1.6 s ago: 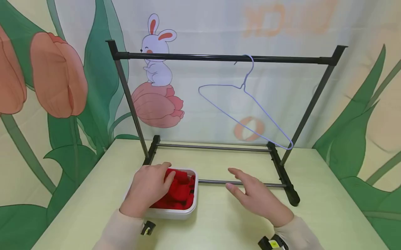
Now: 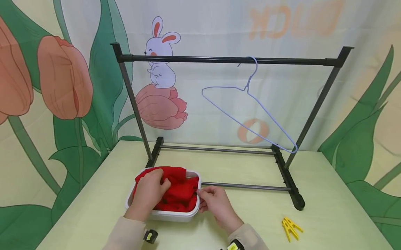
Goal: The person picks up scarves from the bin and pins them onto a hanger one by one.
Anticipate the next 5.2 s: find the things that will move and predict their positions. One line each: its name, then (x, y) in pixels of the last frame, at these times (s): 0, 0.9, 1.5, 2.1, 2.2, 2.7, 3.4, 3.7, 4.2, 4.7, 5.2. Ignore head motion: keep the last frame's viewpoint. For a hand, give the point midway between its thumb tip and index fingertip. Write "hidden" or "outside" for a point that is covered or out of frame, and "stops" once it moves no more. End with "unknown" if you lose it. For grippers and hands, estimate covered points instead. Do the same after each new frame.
red fringed scarf: (174, 190) (168, 171) (170, 171) (170, 172) (171, 173) (171, 173) (169, 171) (168, 167) (182, 150) (219, 155) (216, 166)
light blue wire hanger: (249, 109) (249, 109) (249, 109) (248, 109) (248, 110) (249, 110) (255, 112) (243, 129) (225, 145) (226, 139) (228, 138)
left hand: (169, 179) (155, 151) (158, 151) (160, 153) (160, 153) (160, 154) (157, 152) (156, 145) (175, 126) (215, 137) (235, 155)
right hand: (197, 187) (203, 184) (260, 150) (275, 132) (274, 133) (277, 128) (286, 140) (275, 157) (258, 171) stops

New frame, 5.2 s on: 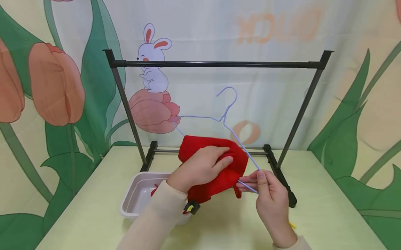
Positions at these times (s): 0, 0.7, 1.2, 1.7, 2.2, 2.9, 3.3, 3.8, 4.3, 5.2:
red fringed scarf: (210, 167) (200, 180) (198, 177) (196, 171) (199, 181) (200, 175) (201, 173) (204, 185) (205, 184) (208, 182)
light blue wire hanger: (221, 139) (219, 142) (222, 140) (218, 142) (216, 145) (215, 144) (210, 143) (213, 142) (212, 143) (216, 136)
left hand: (228, 155) (183, 152) (181, 152) (183, 125) (185, 137) (199, 171) (214, 156) (231, 175) (219, 195) (227, 183)

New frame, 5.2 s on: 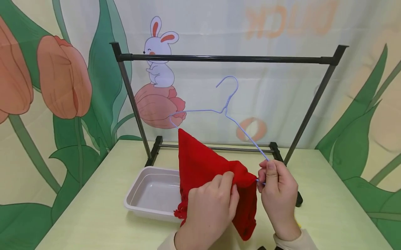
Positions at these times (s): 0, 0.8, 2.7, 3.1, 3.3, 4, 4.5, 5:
red fringed scarf: (213, 179) (213, 186) (206, 185) (207, 187) (208, 188) (214, 192) (213, 190) (226, 178)
light blue wire hanger: (222, 133) (218, 134) (222, 139) (223, 139) (221, 139) (215, 139) (217, 138) (233, 126)
left hand: (232, 180) (250, 175) (170, 132) unknown
right hand: (258, 161) (256, 164) (267, 166) (268, 166) (267, 166) (263, 165) (264, 163) (286, 149)

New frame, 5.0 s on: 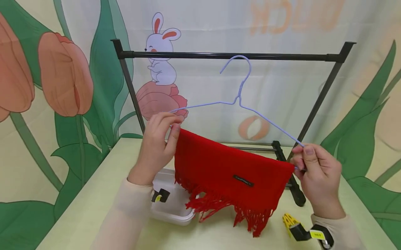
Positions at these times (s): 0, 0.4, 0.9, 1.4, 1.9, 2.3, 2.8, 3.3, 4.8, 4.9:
red fringed scarf: (229, 177) (242, 179) (244, 185) (232, 184) (231, 187) stops
light blue wire hanger: (236, 124) (257, 123) (254, 132) (243, 135) (241, 138) (242, 141) (247, 138) (252, 138) stops
yellow clothespin: (288, 222) (288, 222) (288, 222) (288, 222) (291, 222) (298, 214) (281, 189) (233, 160) (187, 154) (185, 153)
left hand: (184, 124) (184, 121) (189, 136) (184, 143) (183, 148) (184, 147) (185, 146) (187, 145) stops
right hand: (290, 148) (313, 141) (309, 141) (294, 211) (283, 228) (296, 214) (281, 181) (234, 149) (202, 146) (218, 151)

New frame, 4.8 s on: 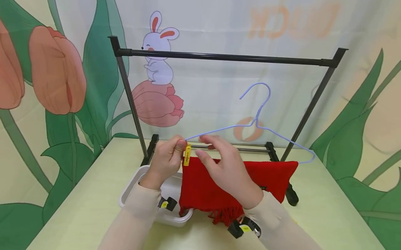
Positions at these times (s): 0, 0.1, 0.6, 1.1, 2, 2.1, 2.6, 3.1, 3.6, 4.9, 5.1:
light blue wire hanger: (253, 140) (251, 139) (244, 136) (241, 136) (241, 137) (241, 137) (241, 138) (242, 138) (243, 139) (248, 145) (248, 146)
yellow clothespin: (289, 220) (289, 220) (289, 220) (288, 219) (299, 201) (299, 194) (301, 163) (298, 156) (293, 159) (303, 168) (302, 168)
right hand: (200, 147) (216, 151) (281, 200) (283, 219) (295, 190) (297, 185) (301, 157) (293, 150) (287, 151) stops

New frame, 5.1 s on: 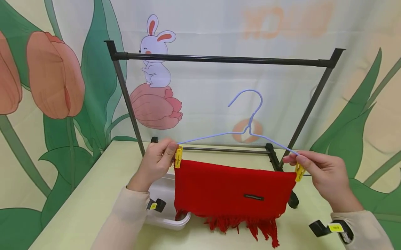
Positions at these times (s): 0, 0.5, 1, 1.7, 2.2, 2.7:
red fringed scarf: (232, 197) (241, 194) (252, 197) (255, 173) (244, 153) (231, 144)
light blue wire hanger: (246, 149) (255, 147) (268, 148) (268, 124) (252, 101) (234, 93)
yellow clothespin: (179, 157) (189, 148) (201, 147) (210, 120) (203, 99) (195, 94)
yellow clothespin: (300, 172) (312, 174) (330, 181) (329, 163) (308, 134) (279, 124)
left hand: (180, 146) (136, 120) (146, 125) stops
right hand: (286, 154) (298, 154) (314, 159) (315, 140) (296, 112) (269, 103)

